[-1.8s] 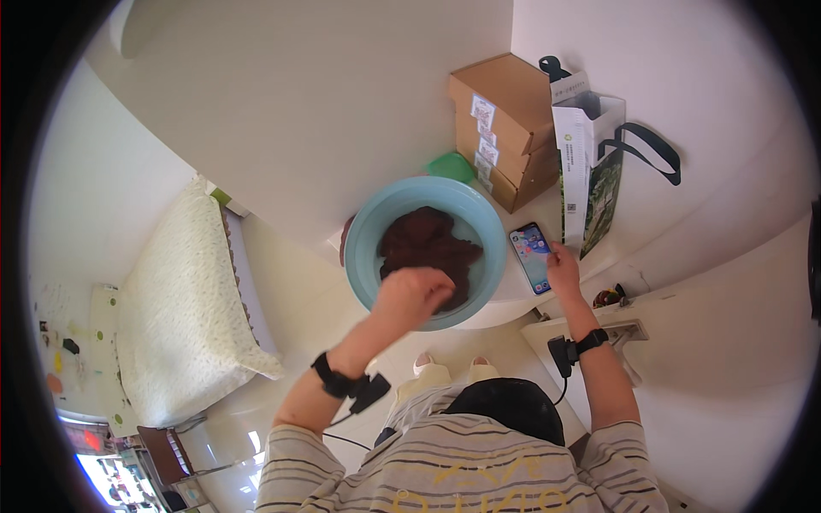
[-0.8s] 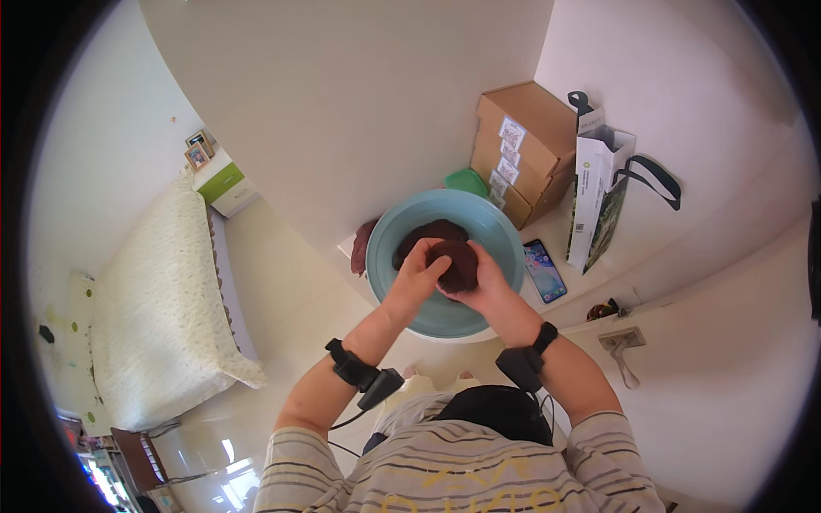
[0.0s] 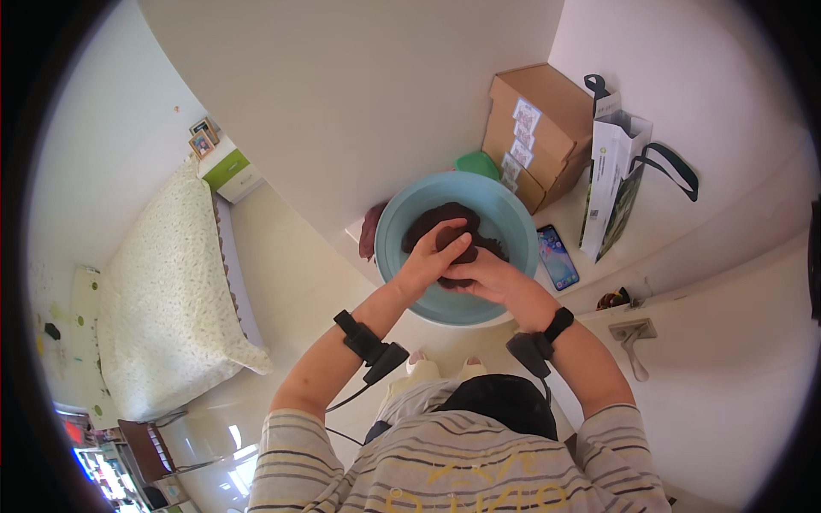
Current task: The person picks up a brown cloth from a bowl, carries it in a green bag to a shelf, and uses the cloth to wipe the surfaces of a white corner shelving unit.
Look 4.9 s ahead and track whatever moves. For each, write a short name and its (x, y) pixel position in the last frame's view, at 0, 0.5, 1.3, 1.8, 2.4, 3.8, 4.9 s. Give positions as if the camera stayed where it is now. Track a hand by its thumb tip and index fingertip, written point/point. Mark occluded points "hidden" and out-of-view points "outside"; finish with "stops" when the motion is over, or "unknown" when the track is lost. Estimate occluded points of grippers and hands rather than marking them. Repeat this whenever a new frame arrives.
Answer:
wet brown cloth: (455, 250) (450, 252) (464, 284) (447, 265) (459, 281) (428, 242) (445, 258)
green and white tote bag: (616, 180) (616, 180) (616, 180) (616, 180) (616, 180) (616, 180) (616, 343)
left hand: (465, 236)/(468, 229) (456, 241)/(448, 240) (447, 271)/(471, 252) (434, 263)/(436, 254) (438, 270)/(473, 248) (446, 262)/(438, 230) (455, 275)/(455, 245)
right hand: (446, 268)/(436, 248) (426, 283)/(428, 263) (439, 299)/(443, 292) (436, 287)/(440, 269) (438, 290)/(439, 283) (555, 179)/(574, 145) (678, 389)/(683, 381)

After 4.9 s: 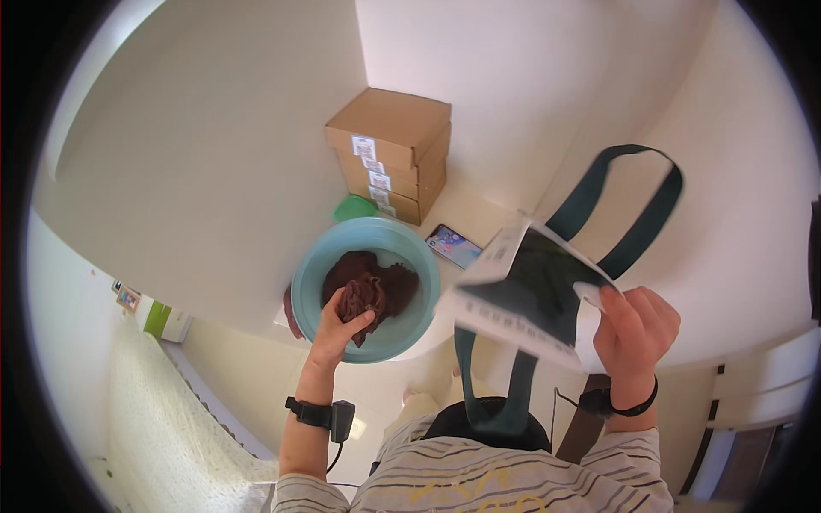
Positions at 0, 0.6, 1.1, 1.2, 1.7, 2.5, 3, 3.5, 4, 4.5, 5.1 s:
green and white tote bag: (529, 295) (503, 389) (480, 421) (472, 429) (461, 431) (440, 434) (493, 372) (497, 348) (495, 346) (467, 363) (319, 467)
green and cream pouch: hidden hidden hidden hidden hidden (393, 396) (349, 329) (323, 193) (339, 200) (326, 200) (326, 200)
left hand: (372, 313)/(361, 288) (353, 304)/(337, 285) (482, 446)/(475, 441) (476, 438)/(478, 429) (465, 455)/(470, 447) (365, 428)/(363, 419) (313, 357)/(312, 345) (301, 183)/(306, 179) (332, 188)/(338, 179) (392, 394)/(373, 305) (304, 474)/(296, 468)
right hand: (610, 299)/(604, 292) (581, 384)/(578, 383) (522, 424)/(524, 425) (516, 437)/(518, 439) (481, 464)/(481, 462) (469, 407)/(474, 399) (529, 364)/(534, 360) (555, 352)/(564, 352) (549, 356)/(559, 356) (532, 368)/(541, 360) (345, 403)/(323, 378)

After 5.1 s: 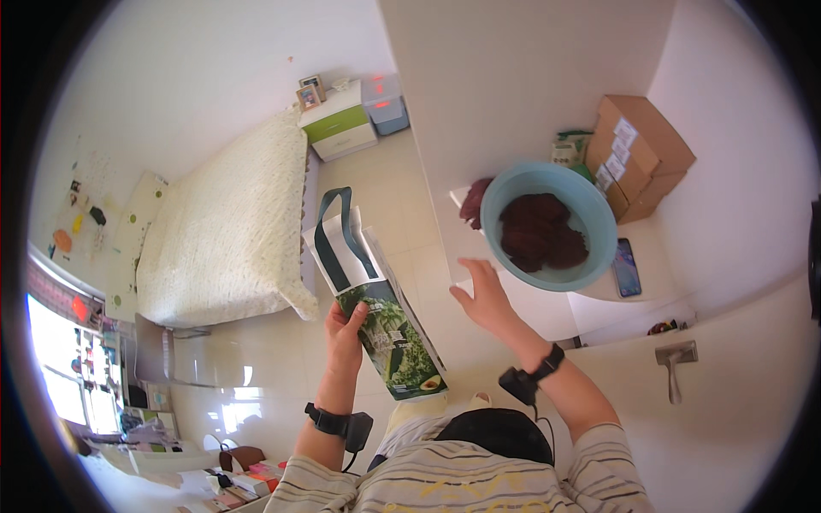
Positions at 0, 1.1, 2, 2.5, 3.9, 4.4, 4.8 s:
reddish-brown cloth: (473, 203) (240, 274) (155, 337) hidden (132, 356) (129, 335) (128, 322)
green and white tote bag: (378, 314) (227, 288) (158, 358) (145, 347) (132, 368) (121, 339) (130, 333)
brown leather chair: (154, 351) (154, 351) (154, 351) (154, 351) (174, 405) (182, 420) (182, 420)
left hand: (366, 305)/(365, 296) (223, 288)/(221, 286) (156, 361)/(155, 360) (146, 350)/(142, 344) (148, 416)/(153, 414) (126, 344)/(130, 346) (134, 337)/(136, 338)
right hand: (456, 290)/(462, 257) (245, 281)/(244, 276) (162, 348)/(161, 353) (143, 337)/(148, 342) (135, 366)/(137, 367) (120, 340)/(121, 341) (131, 329)/(135, 331)

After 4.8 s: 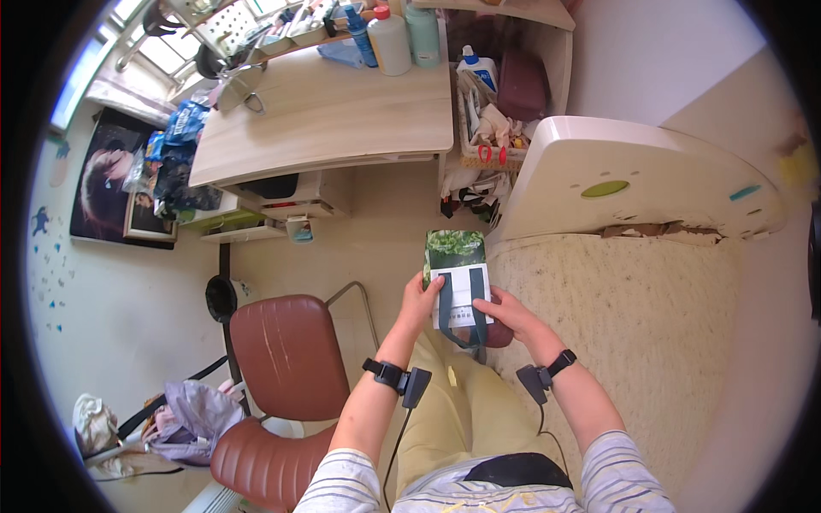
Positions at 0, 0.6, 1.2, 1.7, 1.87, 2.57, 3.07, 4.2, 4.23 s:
reddish-brown cloth: (499, 332) hidden hidden (480, 267) (526, 284) outside outside outside outside
green and white tote bag: (457, 280) (466, 199) (478, 201) (478, 182) (478, 182) hidden hidden hidden hidden
left hand: (440, 278)/(441, 273) (457, 186)/(459, 191) (469, 185)/(468, 184) (468, 235)/(474, 249) (525, 268)/(529, 272) outside outside outside outside
right hand: (472, 306)/(468, 293) (483, 188)/(485, 190) (488, 185)/(496, 186) (491, 244)/(487, 242) (546, 281)/(538, 268) outside outside outside outside

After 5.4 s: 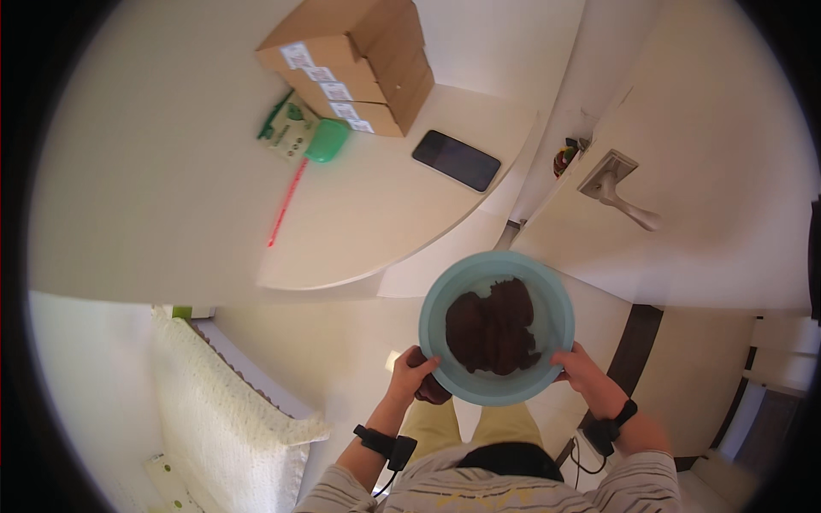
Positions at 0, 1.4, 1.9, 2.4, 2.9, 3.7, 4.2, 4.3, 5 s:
light blue basin: (496, 327) (433, 273) stops
reddish-brown cloth: (430, 385) (418, 325) (341, 209) (368, 193) (332, 204) stops
green and cream pouch: (287, 126) (287, 126) (287, 126) (287, 126) (287, 126) (399, 166) (375, 146) (372, 144) (375, 138)
small green plastic container: (326, 140) (326, 140) (326, 140) (326, 140) (326, 140) (334, 140) (315, 173) (300, 176) (395, 167)
thin red stick: (287, 203) (287, 203) (287, 203) (308, 237) (278, 113) (328, 124) (308, 156) (291, 161) (308, 156)
left hand: (437, 358)/(434, 354) (427, 323)/(428, 304) (350, 226)/(341, 205) (304, 275)/(298, 272) (290, 144)/(279, 145) (348, 156)/(322, 141) (331, 188)/(296, 177) (318, 190)/(285, 182) (315, 190)/(328, 184)
right hand: (550, 358)/(543, 342) (453, 291)/(442, 291) (362, 238)/(354, 208) (388, 219)/(387, 196) (370, 227)/(361, 204) (416, 175)/(418, 162) (387, 153)/(389, 142) (377, 154)/(383, 140) (387, 177)/(392, 154)

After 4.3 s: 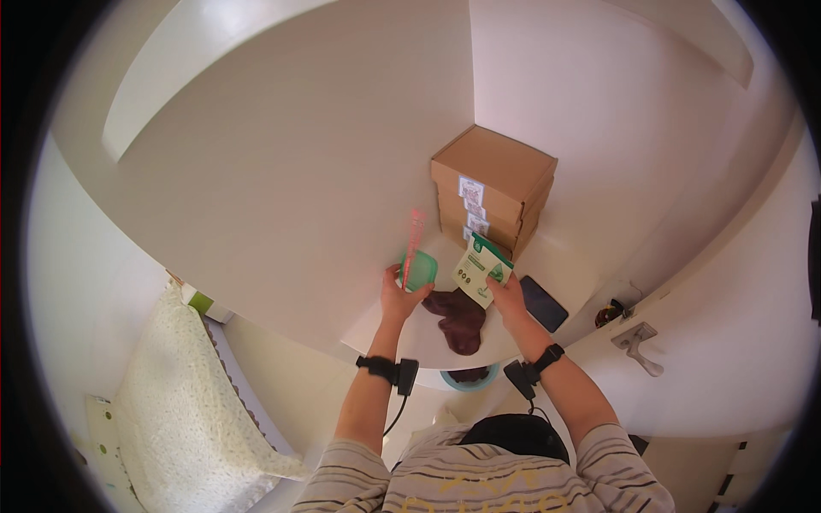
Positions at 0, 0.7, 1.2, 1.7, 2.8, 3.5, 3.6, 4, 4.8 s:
green and cream pouch: (482, 269) (505, 279) (545, 207) (524, 124) (542, 133) (540, 134) (540, 130) (530, 121) (530, 121)
small green plastic container: (417, 271) (510, 303) (552, 227) (513, 136) (513, 145) stops
thin red stick: (410, 253) (442, 265) (476, 242) (421, 210) (465, 146) (461, 139) (462, 136) (471, 106) (469, 110)
left hand: (429, 288)/(399, 268) (442, 295)/(450, 293) (467, 274)/(472, 263) (424, 226)/(424, 216) (461, 116)/(456, 110) (466, 143)/(456, 132) (465, 145)/(457, 137) (474, 132)/(461, 125) (460, 334)/(456, 308)
right hand: (484, 279)/(488, 268) (505, 310)/(505, 290) (550, 235)/(546, 214) (509, 149)/(540, 133) (521, 161)/(538, 154) (529, 164)/(543, 152) (528, 164)/(541, 152) (549, 195)/(554, 185) (536, 259)/(533, 257)

